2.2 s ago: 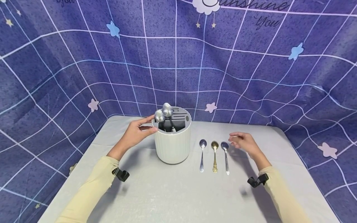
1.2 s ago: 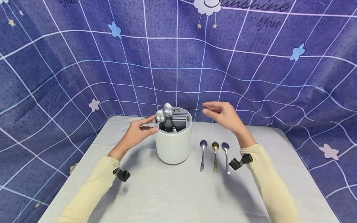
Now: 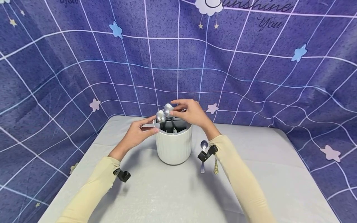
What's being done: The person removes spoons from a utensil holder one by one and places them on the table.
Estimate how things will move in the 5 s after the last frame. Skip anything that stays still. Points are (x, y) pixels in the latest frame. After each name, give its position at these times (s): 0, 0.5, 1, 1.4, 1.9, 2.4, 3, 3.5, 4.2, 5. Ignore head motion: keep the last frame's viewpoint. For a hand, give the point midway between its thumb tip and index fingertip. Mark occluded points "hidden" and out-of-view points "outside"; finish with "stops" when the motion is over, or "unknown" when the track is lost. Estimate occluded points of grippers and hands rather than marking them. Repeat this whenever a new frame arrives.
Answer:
white-handled spoon: (171, 119) (172, 119) (175, 119) (175, 117) (176, 112) (177, 106) (191, 101) (206, 107) (225, 117) (236, 130)
right hand: (166, 109) (168, 110) (171, 111) (171, 109) (173, 101) (174, 90) (190, 83) (207, 90) (225, 101) (236, 113)

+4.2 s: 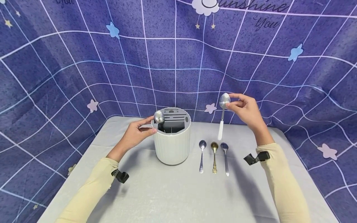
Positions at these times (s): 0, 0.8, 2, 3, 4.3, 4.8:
white-handled spoon: (223, 116) (234, 130) (238, 149) (237, 157) stops
right hand: (223, 100) (233, 113) (238, 133) (233, 140) (236, 145) (232, 137)

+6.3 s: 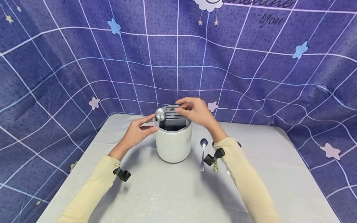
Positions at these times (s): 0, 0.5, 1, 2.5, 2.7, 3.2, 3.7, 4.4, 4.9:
long all-steel spoon: (162, 119) (162, 119) (162, 119) (165, 121) (165, 121) (166, 119) (167, 115) (167, 109) (168, 103)
right hand: (172, 107) (162, 110) (159, 112) (162, 114) (161, 114) (162, 111) (163, 103) (163, 93) (165, 84)

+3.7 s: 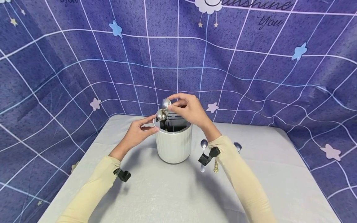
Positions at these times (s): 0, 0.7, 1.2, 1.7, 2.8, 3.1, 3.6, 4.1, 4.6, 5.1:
long all-steel spoon: (168, 115) (167, 110) (168, 104) (175, 98) (213, 103) (222, 104) (236, 112) (250, 122) (254, 132) (254, 140)
right hand: (164, 104) (163, 94) (165, 85) (174, 79) (214, 85) (224, 89) (238, 95) (253, 105) (256, 114) (253, 121)

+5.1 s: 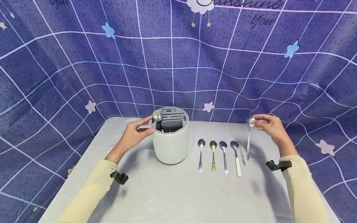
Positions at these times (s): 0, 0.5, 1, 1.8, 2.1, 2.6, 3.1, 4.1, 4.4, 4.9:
long all-steel spoon: (249, 138) (248, 145) (249, 151) (248, 154) (247, 155) stops
right hand: (249, 120) (247, 126) (247, 132) (244, 136) (243, 138) (242, 140) (247, 142) (226, 114) (211, 107) (185, 104)

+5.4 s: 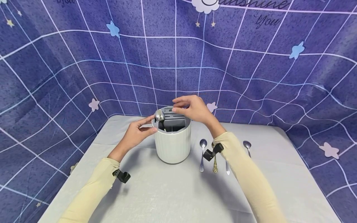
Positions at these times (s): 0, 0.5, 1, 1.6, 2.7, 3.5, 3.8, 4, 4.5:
spoon with pale yellow handle: (161, 120) (161, 120) (161, 120) (162, 121) (165, 118) (167, 109) (169, 102) (170, 98) (184, 95)
right hand: (168, 106) (159, 110) (157, 113) (158, 116) (161, 109) (163, 93) (164, 85) (167, 81) (183, 77)

